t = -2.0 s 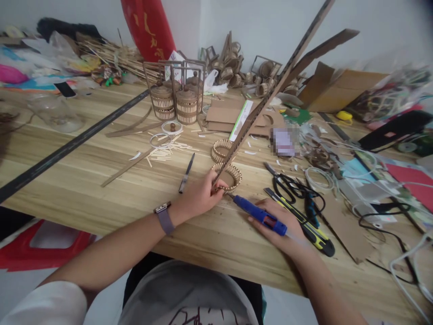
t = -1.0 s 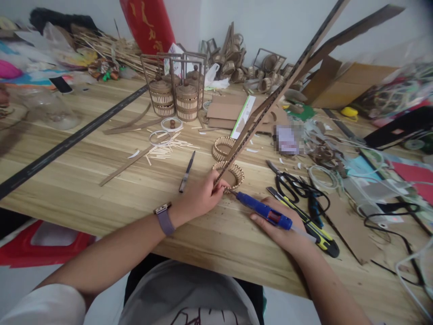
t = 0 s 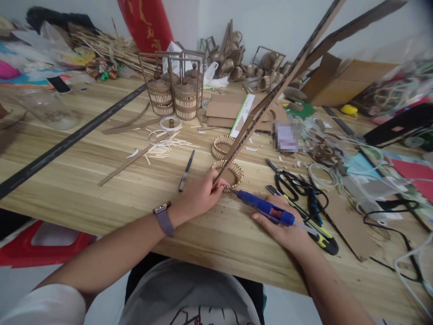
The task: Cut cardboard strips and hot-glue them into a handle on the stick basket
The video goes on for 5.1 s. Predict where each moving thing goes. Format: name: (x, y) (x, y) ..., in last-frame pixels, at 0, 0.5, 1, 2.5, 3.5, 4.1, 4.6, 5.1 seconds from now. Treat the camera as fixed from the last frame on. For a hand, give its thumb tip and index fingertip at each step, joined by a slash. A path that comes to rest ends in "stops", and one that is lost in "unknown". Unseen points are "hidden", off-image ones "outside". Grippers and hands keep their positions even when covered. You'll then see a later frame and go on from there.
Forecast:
blue hot glue gun: (269, 210) (267, 210) (267, 210) (260, 215) (259, 218) (255, 217) (256, 216) (255, 220)
right hand: (251, 212)/(265, 219) (250, 213)/(263, 218) (250, 211)/(264, 218) (247, 215)/(257, 215) stops

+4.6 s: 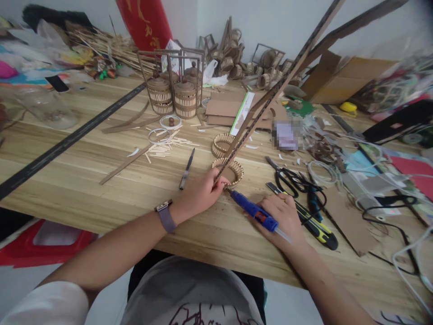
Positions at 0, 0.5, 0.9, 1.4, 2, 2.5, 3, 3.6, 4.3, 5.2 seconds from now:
blue hot glue gun: (257, 213) (256, 217) (253, 215) (253, 214) (255, 213) (270, 211) (291, 167) (264, 156) stops
long straight cardboard strip: (277, 92) (278, 93) (276, 93) (277, 93) (277, 93) (279, 87) (273, 84) (386, 106) (342, 135) (332, 83)
left hand: (220, 183)/(225, 183) (220, 183)/(224, 185) (220, 183)/(222, 185) (220, 183)/(223, 185) (220, 183)/(222, 186) (221, 183)/(222, 187) (219, 184)/(225, 182) (233, 219)/(242, 226) (227, 202)/(230, 182) (229, 195)/(224, 186)
right hand: (255, 209)/(256, 213) (256, 212)/(255, 214) (252, 209)/(254, 213) (255, 208)/(255, 212) (255, 210)/(257, 213) (261, 209)/(269, 211) (288, 191)/(282, 176) (257, 217)/(248, 190) (242, 185)/(237, 187) (235, 179)/(231, 180)

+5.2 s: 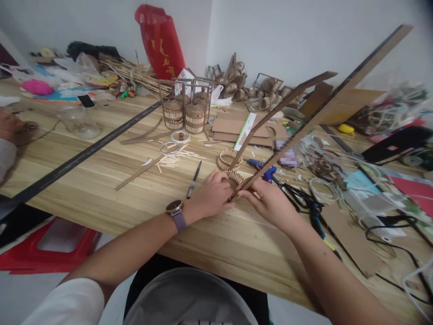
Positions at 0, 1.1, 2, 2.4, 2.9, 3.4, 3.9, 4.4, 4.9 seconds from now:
long straight cardboard strip: (318, 115) (297, 114) (296, 114) (296, 114) (303, 114) (305, 117) stops
left hand: (233, 207)/(228, 198) (235, 204)/(234, 195) (233, 207)/(234, 194) (235, 204)/(234, 194) (235, 202)/(230, 199) (236, 202)/(229, 200) (231, 203)/(227, 201) (230, 196)/(226, 200) (230, 195)/(226, 198)

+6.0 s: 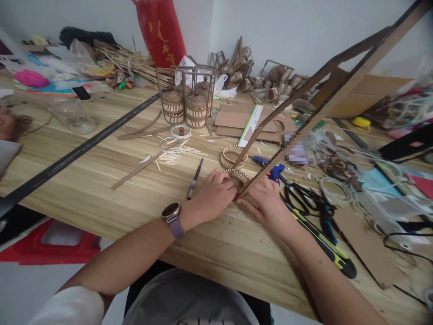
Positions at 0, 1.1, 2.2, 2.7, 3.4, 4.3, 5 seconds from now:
left hand: (233, 196)/(230, 197) (234, 202)/(230, 198) (236, 202)/(231, 196) (233, 201)/(231, 191) (234, 198)/(231, 190) (227, 200)/(233, 177) (226, 198)/(233, 180)

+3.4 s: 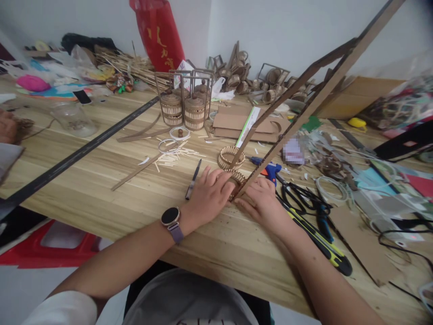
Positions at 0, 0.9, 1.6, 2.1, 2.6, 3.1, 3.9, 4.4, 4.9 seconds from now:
long straight cardboard strip: (315, 102) (316, 102) (315, 101) (317, 101) (318, 101) (317, 100) (306, 113) (290, 158) (280, 167)
long bent cardboard strip: (283, 97) (283, 97) (283, 97) (283, 97) (283, 97) (283, 97) (283, 97) (283, 97) (258, 116)
left hand: (232, 198)/(229, 190) (225, 200)/(230, 177) (224, 198)/(231, 180) (223, 197)/(232, 182) (217, 191)/(229, 181) (227, 199)/(231, 186) (226, 198)/(228, 195) (234, 209)/(231, 207) (265, 126)/(273, 99)
right hand: (237, 197)/(235, 195) (237, 197)/(236, 196) (236, 198)/(237, 198) (236, 198)/(238, 199) (236, 198)/(237, 198) (236, 198)/(236, 197) (237, 198)/(236, 197) (238, 204)/(239, 203) (239, 207)/(241, 192)

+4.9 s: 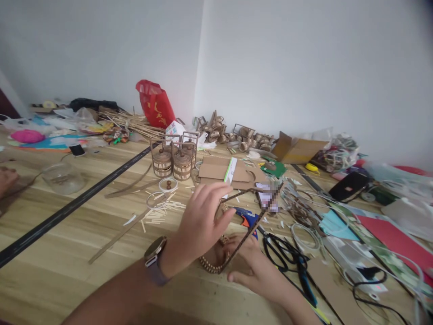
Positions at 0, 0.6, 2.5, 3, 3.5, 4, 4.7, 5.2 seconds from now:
long straight cardboard strip: (253, 227) (261, 228) (268, 221) (262, 220) (259, 210) (254, 206) stops
long bent cardboard strip: (227, 199) (239, 202) (245, 205) (228, 202) (224, 208) (238, 216) (238, 214) (220, 206)
round stick basket: (215, 255) (215, 250) (215, 250) (213, 246) (212, 248) (215, 253) stops
left hand: (232, 208)/(233, 191) (246, 200)/(256, 198) (247, 205)/(257, 212) (231, 195)/(235, 200) (223, 203)/(225, 207) (237, 221)/(234, 219) (233, 214)/(237, 217) (218, 204)/(221, 204)
right hand: (222, 275)/(225, 254) (253, 229)/(247, 230) (271, 218)/(265, 229) (260, 232)/(259, 228) (252, 227)/(254, 225) (244, 226)/(246, 222) stops

